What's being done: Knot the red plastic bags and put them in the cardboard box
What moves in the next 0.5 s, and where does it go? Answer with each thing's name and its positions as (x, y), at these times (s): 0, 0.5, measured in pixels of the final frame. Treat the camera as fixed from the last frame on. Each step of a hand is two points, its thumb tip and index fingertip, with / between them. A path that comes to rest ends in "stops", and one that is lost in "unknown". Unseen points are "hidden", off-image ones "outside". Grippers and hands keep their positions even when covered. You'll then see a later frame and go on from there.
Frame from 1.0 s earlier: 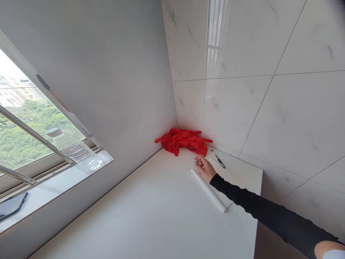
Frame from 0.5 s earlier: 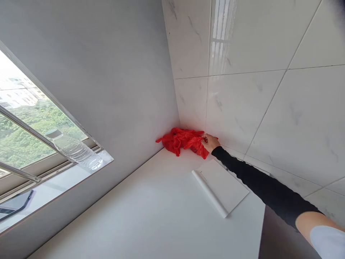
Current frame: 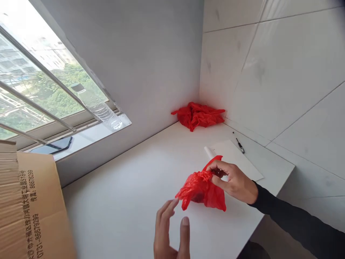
red plastic bag: (204, 189) (194, 216)
right hand: (213, 176)/(209, 176) (216, 188)/(211, 190)

